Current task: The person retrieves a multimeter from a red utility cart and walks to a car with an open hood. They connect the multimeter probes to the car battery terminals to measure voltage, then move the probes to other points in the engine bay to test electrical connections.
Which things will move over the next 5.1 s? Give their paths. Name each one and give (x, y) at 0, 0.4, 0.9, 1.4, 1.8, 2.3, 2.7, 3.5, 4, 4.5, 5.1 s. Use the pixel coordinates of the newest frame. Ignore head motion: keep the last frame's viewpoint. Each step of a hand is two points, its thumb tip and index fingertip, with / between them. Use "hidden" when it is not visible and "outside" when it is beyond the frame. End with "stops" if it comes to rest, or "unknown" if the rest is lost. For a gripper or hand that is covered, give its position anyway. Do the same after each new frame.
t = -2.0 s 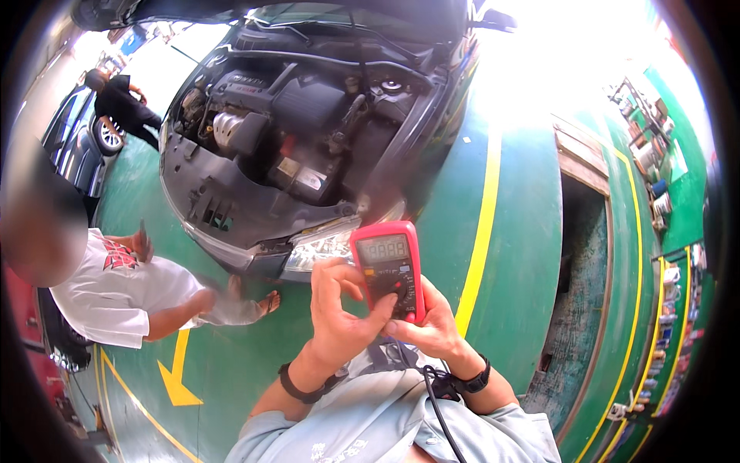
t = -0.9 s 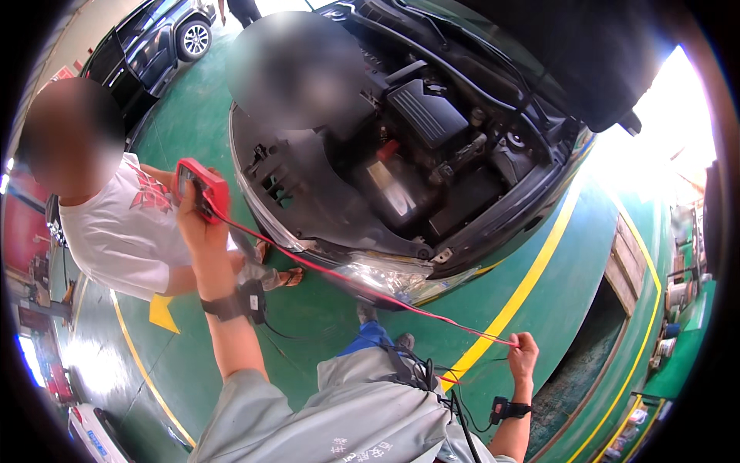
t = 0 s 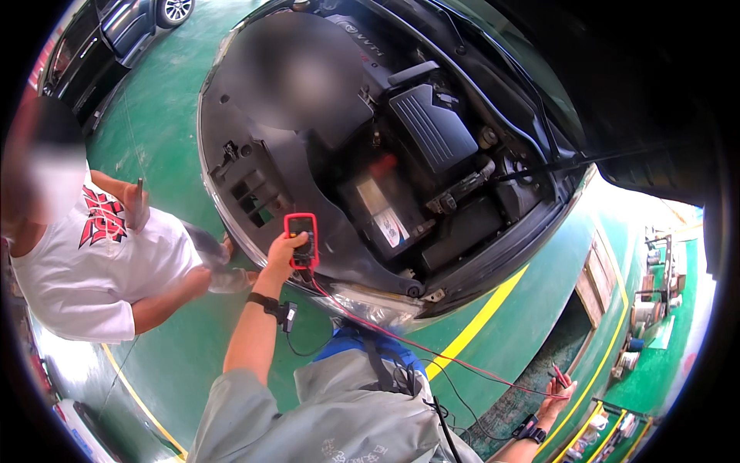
red digital multimeter: (302, 241) (325, 237) (317, 234) stops
red test probe with lead: (561, 376) (525, 306) (498, 318) (480, 343) (467, 327) (456, 302) (417, 273) (439, 295) (471, 301) (472, 303) (462, 291)
black test probe with lead: (556, 380) (520, 319) (491, 331) (472, 353) (460, 339) (451, 316) (417, 280) (434, 302) (466, 310) (466, 312) (442, 296)
red battery terminal cover: (383, 166) (383, 166) (383, 166) (391, 164) (382, 157) (374, 163) (381, 146) (378, 159) (398, 179) stops
left hand: (306, 234)/(305, 231) (327, 239)/(318, 231) (375, 197)/(355, 183) (387, 181)/(373, 172) (377, 165)/(368, 155) (356, 176)/(353, 157) (393, 253)/(407, 235) (372, 175)/(366, 163) (396, 212)/(392, 205) (371, 181)/(372, 169) (394, 185)/(405, 168)
right hand: (577, 380)/(565, 375) (547, 297)/(531, 303) (523, 311)/(505, 317) (503, 339)/(488, 343) (489, 325)/(476, 328) (476, 308)/(466, 306) (423, 280)/(423, 275) (452, 276)/(446, 287) (481, 281)/(480, 293) (477, 285)/(476, 295) (472, 274)/(469, 286)

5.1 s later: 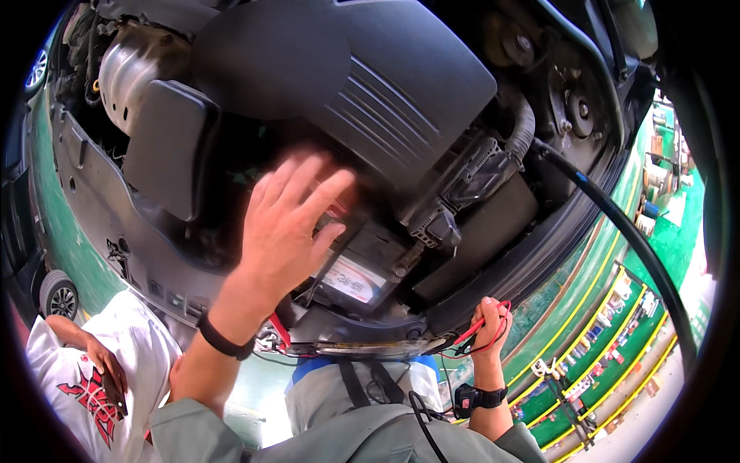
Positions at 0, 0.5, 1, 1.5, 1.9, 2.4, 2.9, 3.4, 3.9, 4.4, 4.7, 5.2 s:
red test probe with lead: (473, 331) (468, 337) (465, 333) (462, 334) (462, 333) (463, 333) (464, 331) (462, 334) (478, 344) (483, 339) stops
black test probe with lead: (447, 344) (464, 347) (461, 345) (459, 345) (459, 345) (460, 344) (458, 344) (459, 344) (470, 339) (481, 333) stops
red battery terminal cover: (340, 204) (292, 147) hidden hidden hidden hidden hidden hidden hidden hidden hidden hidden
left hand: (329, 224)/(335, 187) (289, 166)/(300, 131) (325, 198)/(332, 187) (317, 185)/(325, 170) (312, 182)/(323, 167) (317, 176)/(324, 165) (312, 175)/(324, 161) (313, 176)/(324, 161) (324, 184)/(326, 177) (333, 195)/(332, 189) (334, 190)/(335, 185) (334, 197)/(338, 182)
right hand: (487, 296)/(482, 318) (481, 303)/(477, 325) (481, 300)/(476, 323) (479, 300)/(472, 323) (478, 300)/(470, 322) (483, 300)/(473, 322) (482, 298)/(474, 321) (482, 300)/(473, 321) (503, 315)/(490, 331) (506, 331)/(494, 337) (522, 334)/(503, 341) (521, 332)/(503, 340)

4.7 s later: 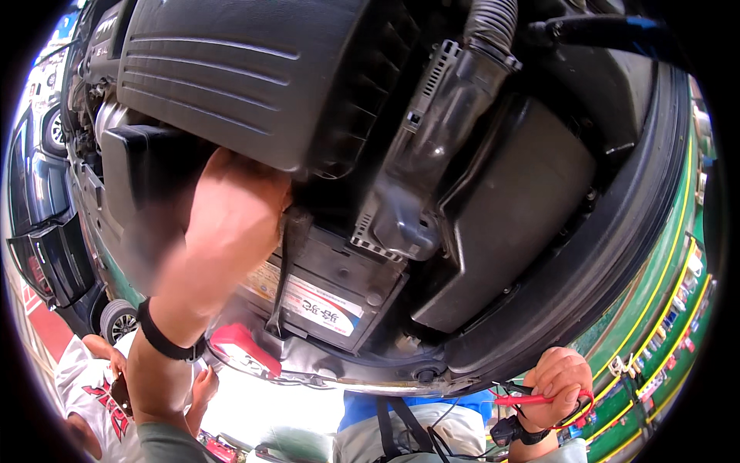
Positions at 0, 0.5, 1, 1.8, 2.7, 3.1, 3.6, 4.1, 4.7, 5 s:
red test probe with lead: (526, 399) (524, 397) (521, 398) (565, 390) (555, 378) (536, 372) (545, 355) (546, 349) (543, 357) (535, 356)
black test probe with lead: (519, 389) (517, 385) (516, 383) (544, 377) (528, 371) hidden hidden hidden hidden hidden
left hand: (278, 196)/(277, 188) (280, 204)/(280, 185) (363, 286)/(368, 257) (423, 299)/(361, 263) (415, 268)/(370, 255) (413, 317)/(381, 248) (347, 324)/(306, 284) (239, 282)/(225, 268) (224, 190)/(225, 173) (235, 208)/(237, 181)
right hand: (576, 390)/(549, 393) (575, 387)/(549, 392) (575, 391)/(546, 396) (601, 365)/(584, 381) (605, 365)/(578, 376) (589, 354)/(563, 364) (591, 334)/(571, 351) (594, 324)/(573, 347) (591, 335)/(569, 352) (588, 333)/(565, 350)

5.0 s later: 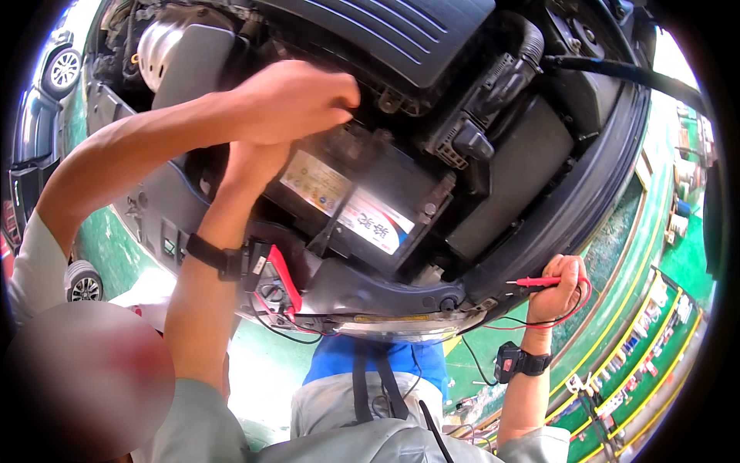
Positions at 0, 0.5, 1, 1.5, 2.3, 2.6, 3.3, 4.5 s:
red test probe with lead: (538, 282) (540, 284) (540, 274) (412, 375) (373, 401) (303, 381) (246, 304) hidden
black test probe with lead: hidden hidden hidden (414, 381) (415, 410) (431, 377) (432, 344) (424, 353)
left hand: (332, 117)/(337, 99) (301, 114)/(302, 121) (286, 128)/(286, 132) (385, 377)/(387, 353) (371, 405)/(377, 400) (307, 377)/(313, 376) (250, 303)/(246, 298) (248, 303)/(248, 293)
right hand: (577, 258)/(560, 278) (576, 262)/(558, 281) (575, 252)/(557, 268) (420, 361)/(422, 359) (401, 414)/(412, 401) (429, 364)/(433, 362) (424, 323)/(429, 335) (416, 336)/(421, 343)

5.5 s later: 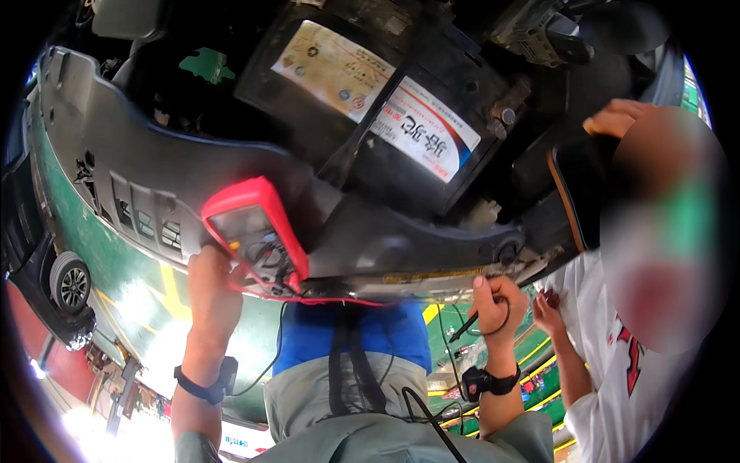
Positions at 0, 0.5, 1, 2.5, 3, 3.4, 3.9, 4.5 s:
red test probe with lead: hidden (254, 264) (195, 316) outside outside stops
black test probe with lead: (466, 326) (475, 302) (469, 296) (495, 257) (530, 162) (529, 148) stops
left hand: (241, 270)/(226, 265) (253, 253)/(243, 249) (202, 299)/(199, 297) outside outside stops
right hand: (478, 279)/(480, 295) (487, 257)/(484, 276) (496, 252)/(482, 268) (508, 275)/(506, 251) (537, 154)/(541, 146) (532, 149)/(536, 143) stops

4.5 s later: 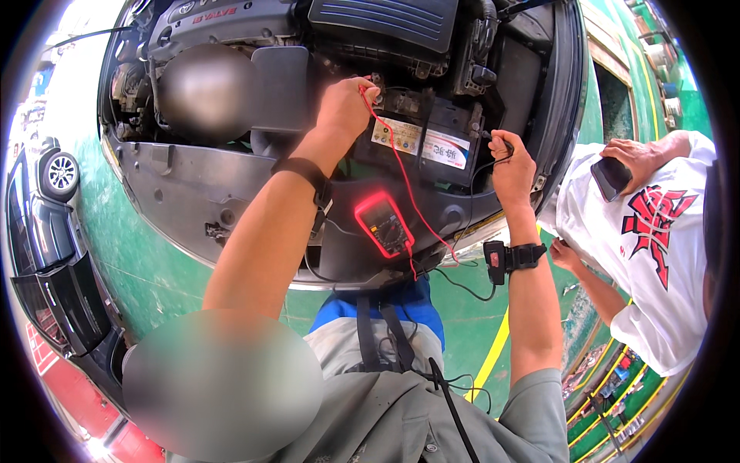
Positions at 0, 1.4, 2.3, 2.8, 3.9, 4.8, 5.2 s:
red test probe with lead: (365, 89) (302, 270) (401, 379) (384, 393) (380, 400) (386, 441) (375, 451)
black test probe with lead: (493, 138) (490, 290) (420, 371) (418, 386) (425, 389) (419, 398) (408, 407)
left hand: (375, 90)/(372, 89) (309, 254)/(321, 255) (424, 383)/(423, 354) (413, 398)/(420, 389) (417, 404)/(415, 399) (389, 428)/(386, 427) (363, 425)/(358, 435)
right hand: (496, 136)/(496, 135) (490, 282)/(484, 274) (411, 369)/(414, 352) (426, 397)/(411, 377) (436, 393)/(449, 384) (475, 359)/(484, 340) (434, 401)/(441, 374)

